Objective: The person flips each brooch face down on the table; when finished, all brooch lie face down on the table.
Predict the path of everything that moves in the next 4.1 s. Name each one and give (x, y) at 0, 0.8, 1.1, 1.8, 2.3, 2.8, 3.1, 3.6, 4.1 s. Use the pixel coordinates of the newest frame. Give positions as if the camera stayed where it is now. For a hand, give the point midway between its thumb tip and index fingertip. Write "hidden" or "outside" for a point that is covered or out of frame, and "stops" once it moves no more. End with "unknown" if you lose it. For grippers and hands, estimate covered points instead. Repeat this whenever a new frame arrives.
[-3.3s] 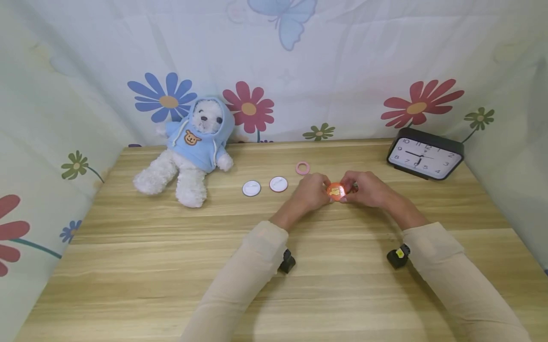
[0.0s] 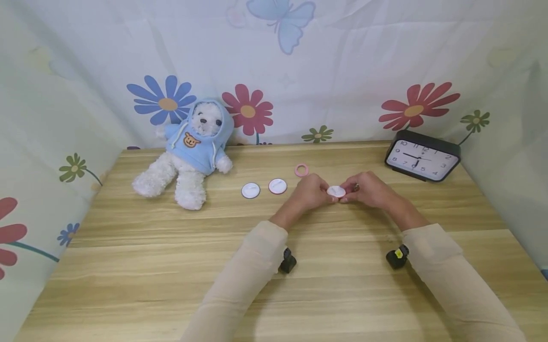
left hand: (327, 198) (328, 191) (328, 190) (335, 188) (343, 193) (349, 198) stops
right hand: (333, 195) (333, 187) (334, 185) (339, 182) (356, 187) (356, 190) stops

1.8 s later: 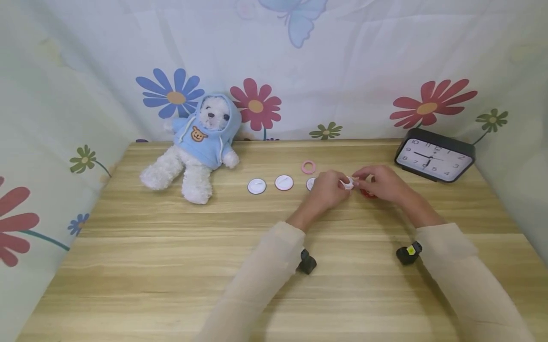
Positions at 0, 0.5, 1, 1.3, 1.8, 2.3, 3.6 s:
left hand: (342, 186) (350, 191) (356, 196) (357, 194) (357, 192) stops
right hand: (346, 180) (364, 185) (364, 189) stops

